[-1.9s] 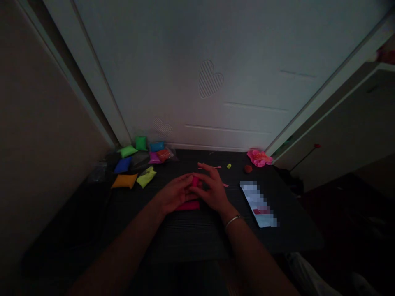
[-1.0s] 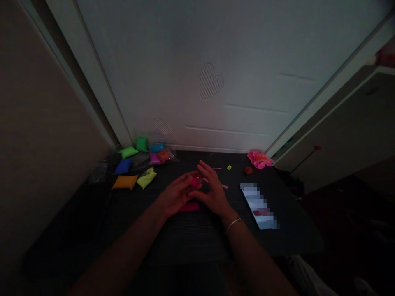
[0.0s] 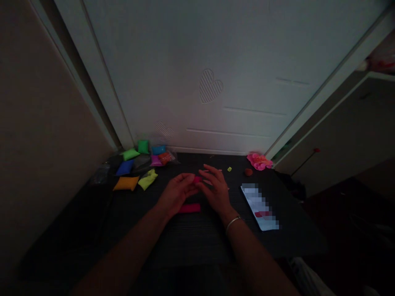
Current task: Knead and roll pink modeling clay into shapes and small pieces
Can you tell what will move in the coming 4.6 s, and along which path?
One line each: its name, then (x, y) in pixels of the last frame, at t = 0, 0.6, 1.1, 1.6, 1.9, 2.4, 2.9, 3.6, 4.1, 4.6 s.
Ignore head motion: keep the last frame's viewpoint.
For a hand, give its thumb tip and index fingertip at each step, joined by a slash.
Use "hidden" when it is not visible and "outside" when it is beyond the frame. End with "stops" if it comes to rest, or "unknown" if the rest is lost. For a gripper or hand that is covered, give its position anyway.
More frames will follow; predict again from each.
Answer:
left hand: (195, 178)/(194, 177) (195, 177)/(195, 175) (194, 176)/(199, 178) (195, 176)/(198, 178) (196, 179)/(199, 179) (198, 180)/(199, 178) (198, 181)/(200, 177) (201, 185)/(201, 182) (197, 180)/(198, 180) (197, 181)/(197, 181)
right hand: (199, 183)/(197, 174) (199, 184)/(195, 175) (195, 186)/(196, 173) (195, 186)/(195, 175) (195, 188)/(195, 174) (194, 188)/(194, 178) (193, 190)/(193, 178) (194, 189)/(193, 181) stops

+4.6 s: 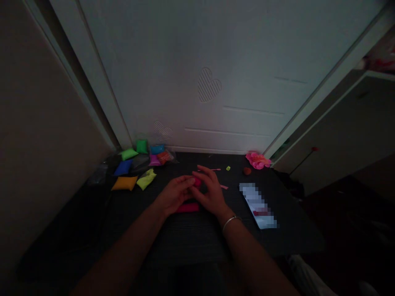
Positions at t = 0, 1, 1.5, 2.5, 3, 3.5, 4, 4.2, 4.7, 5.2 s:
small pink clay piece: (197, 183) (195, 182) (196, 183) (209, 189) stops
pink plastic clay knife: (223, 187) (223, 187) (223, 187) (223, 187) (223, 187) (212, 185) (217, 191) (215, 195) (217, 192) (211, 199)
left hand: (196, 181)/(196, 181) (192, 177)/(194, 176) (192, 177)/(198, 180) (199, 188)/(198, 185) (194, 216)/(194, 205) (207, 197)/(205, 190) (209, 192)/(208, 191) (210, 192)/(209, 191) (211, 194)/(209, 191) (200, 190)/(215, 186)
right hand: (193, 188)/(192, 174) (194, 186)/(193, 178) (193, 187)/(193, 178) (205, 192)/(210, 188) (209, 189)/(213, 187) (218, 187)/(218, 189) (221, 196)/(219, 195) (219, 198)/(216, 198) (222, 197)/(218, 194) (215, 206)/(212, 203)

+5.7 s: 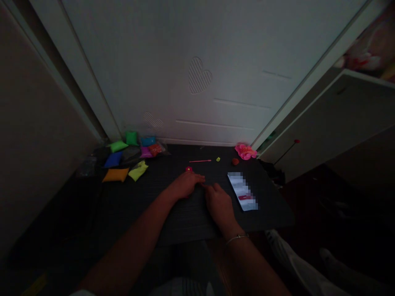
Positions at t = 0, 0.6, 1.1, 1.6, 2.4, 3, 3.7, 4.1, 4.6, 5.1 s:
pink plastic clay knife: (203, 185) (207, 183) (205, 183) (210, 177) (193, 196) (190, 199) (189, 200) stops
left hand: (194, 183)/(205, 182) (200, 184)/(200, 176) (202, 183)/(198, 179) (200, 179)/(196, 175) (186, 200)/(185, 194) (185, 201)/(185, 197) stops
right hand: (207, 191)/(204, 188) (213, 189)/(209, 183) (209, 186)/(204, 183) (215, 182)/(209, 179) (195, 206)/(193, 193) (192, 211)/(189, 204) (192, 211)/(189, 205) (191, 211)/(188, 205) stops

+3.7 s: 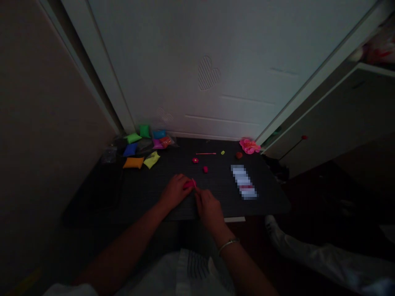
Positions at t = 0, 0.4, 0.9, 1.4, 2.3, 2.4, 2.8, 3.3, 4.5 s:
small pink clay piece: hidden hidden hidden hidden (196, 187) (199, 187) (201, 182) (197, 183) (199, 197)
pink plastic clay knife: (196, 187) (195, 187) (195, 186) (194, 187) (194, 191) (196, 190) (200, 184) (199, 188) (220, 190)
left hand: (192, 187)/(192, 184) (191, 188)/(192, 185) (191, 188)/(191, 185) (191, 188)/(191, 185) (191, 187)/(190, 185) (190, 187)/(189, 184) (186, 179)/(188, 171) (202, 180)/(199, 180) (200, 195)/(197, 188)
right hand: (197, 195)/(195, 190) (197, 196)/(194, 191) (197, 197)/(194, 193) (197, 196)/(193, 193) (199, 203)/(193, 194) (200, 204)/(195, 195) (203, 201)/(199, 192) (205, 202)/(198, 192) (194, 202)/(194, 192)

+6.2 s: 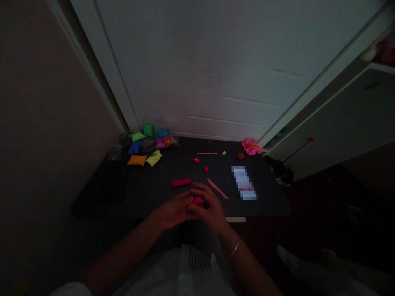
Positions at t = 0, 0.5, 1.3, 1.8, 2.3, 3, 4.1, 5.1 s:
small pink clay piece: (198, 201) (197, 195) (196, 196) (196, 195) (199, 186) (199, 168) (198, 170) (203, 170)
left hand: (194, 198)/(198, 192) (194, 196)/(195, 186) (195, 193)/(194, 186) (197, 194)/(193, 186) (196, 183)/(195, 175) (192, 171)/(194, 164) (197, 173)/(196, 169) (204, 174)/(201, 169)
right hand: (191, 206)/(191, 192) (194, 202)/(195, 189) (194, 199)/(193, 192) (194, 199)/(192, 193) (198, 189)/(200, 185) (199, 171)/(202, 164) (201, 173)/(200, 165) (208, 172)/(207, 167)

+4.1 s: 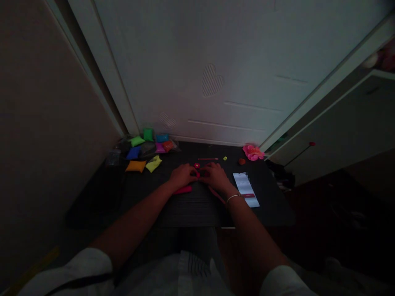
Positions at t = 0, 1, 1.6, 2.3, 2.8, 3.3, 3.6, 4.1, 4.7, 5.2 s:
pink plastic clay knife: (216, 195) (216, 195) (216, 195) (217, 193) (215, 189) (207, 178) (205, 178) (211, 174) (210, 176) (205, 179)
left hand: (197, 179)/(197, 174) (204, 180)/(202, 174) (203, 178)/(202, 174) (202, 179)/(204, 170) (202, 179)/(202, 173) (204, 178)/(202, 175) (204, 178)/(203, 176) (203, 179)/(202, 176) (199, 179)/(198, 174) (201, 179)/(201, 176)
right hand: (201, 178)/(200, 170) (209, 178)/(208, 173) (206, 178)/(206, 171) (218, 192)/(219, 191) (216, 191)/(214, 193) (206, 179)/(203, 176) (206, 179)/(202, 176) (213, 177)/(209, 173) (212, 178)/(210, 174) (208, 183)/(205, 183)

